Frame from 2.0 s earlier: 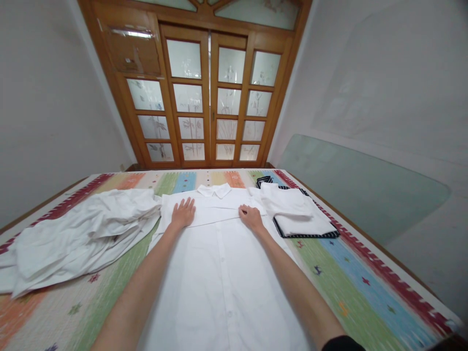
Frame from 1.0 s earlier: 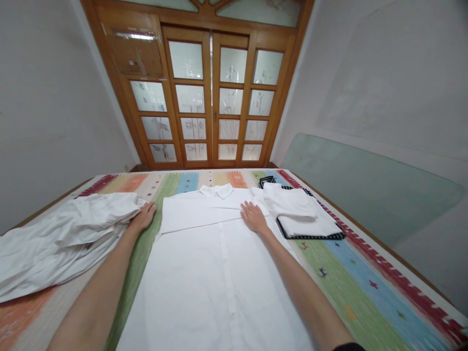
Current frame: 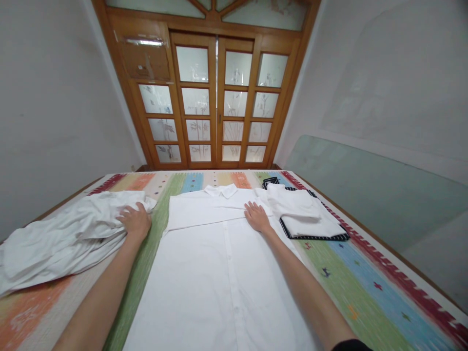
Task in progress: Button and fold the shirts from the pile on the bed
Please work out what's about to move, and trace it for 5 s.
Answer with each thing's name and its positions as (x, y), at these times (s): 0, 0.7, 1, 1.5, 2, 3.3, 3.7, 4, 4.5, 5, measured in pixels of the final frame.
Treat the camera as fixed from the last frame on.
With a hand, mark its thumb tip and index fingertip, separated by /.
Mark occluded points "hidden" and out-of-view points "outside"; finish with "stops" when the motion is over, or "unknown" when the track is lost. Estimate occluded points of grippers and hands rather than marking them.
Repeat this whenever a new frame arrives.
crumpled white shirt pile: (77, 234) (92, 229) stops
left hand: (150, 211)/(137, 204) (193, 208)/(189, 199) (205, 214)/(200, 206) (203, 214)/(199, 206) (203, 214)/(198, 207) (198, 216)/(195, 209) unknown
right hand: (246, 212)/(245, 205) (245, 213)/(244, 205) (247, 212)/(244, 207) (294, 214)/(292, 220) (313, 201)/(312, 199) (238, 195)/(240, 197) (214, 207)/(207, 199) (210, 220)/(203, 213) (256, 213)/(248, 208) (265, 214)/(257, 210)

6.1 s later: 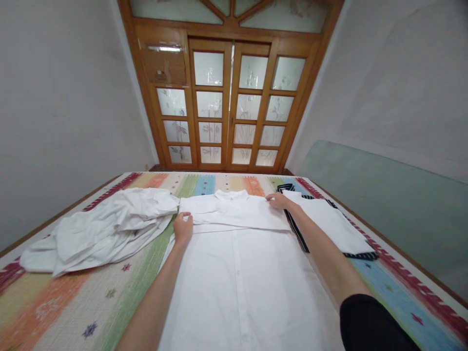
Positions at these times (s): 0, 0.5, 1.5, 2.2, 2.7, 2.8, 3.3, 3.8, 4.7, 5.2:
left hand: (189, 217)/(190, 214) (188, 217)/(189, 215) (186, 213)/(187, 214) (186, 214)/(187, 215) (187, 215)/(188, 216) (187, 215)/(188, 216) (204, 217)/(204, 211) (207, 217)/(202, 208) (212, 213)/(204, 204) (207, 214)/(207, 208)
right hand: (272, 203)/(265, 201) (274, 207)/(277, 205) (272, 195)/(276, 197) (259, 206)/(264, 200) (266, 210)/(276, 206) (266, 210)/(276, 205) (259, 205)/(266, 200) (259, 204)/(263, 198) (263, 201)/(267, 197) (246, 219)/(249, 210)

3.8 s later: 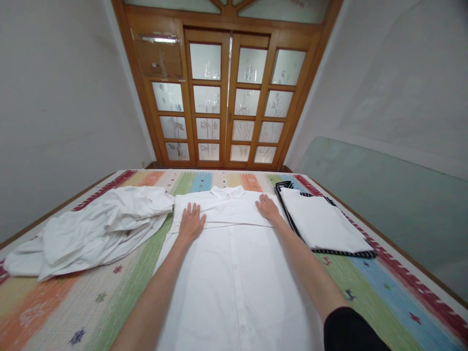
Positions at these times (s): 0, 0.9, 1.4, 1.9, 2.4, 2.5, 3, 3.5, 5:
left hand: (204, 216)/(199, 207) (208, 212)/(201, 203) (203, 214)/(204, 207) (197, 215)/(192, 207) (199, 216)/(199, 209) (199, 215)/(197, 208) (200, 212)/(195, 205) (197, 216)/(205, 208) (198, 225)/(195, 215)
right hand: (257, 202)/(261, 196) (261, 200)/(265, 195) (244, 218)/(246, 208) (264, 216)/(274, 210) (208, 220)/(207, 213) (212, 217)/(213, 209) (255, 211)/(262, 205) (267, 208)/(272, 202) (263, 227)/(267, 216)

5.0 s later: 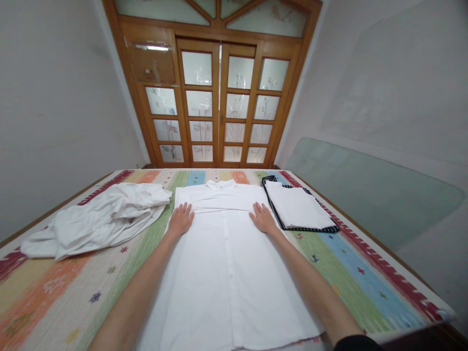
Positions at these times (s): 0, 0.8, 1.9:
white button-up collared shirt: (228, 251) (228, 243) (231, 241)
right hand: (250, 214)/(254, 205) (233, 184)/(233, 185) (233, 181)/(233, 183)

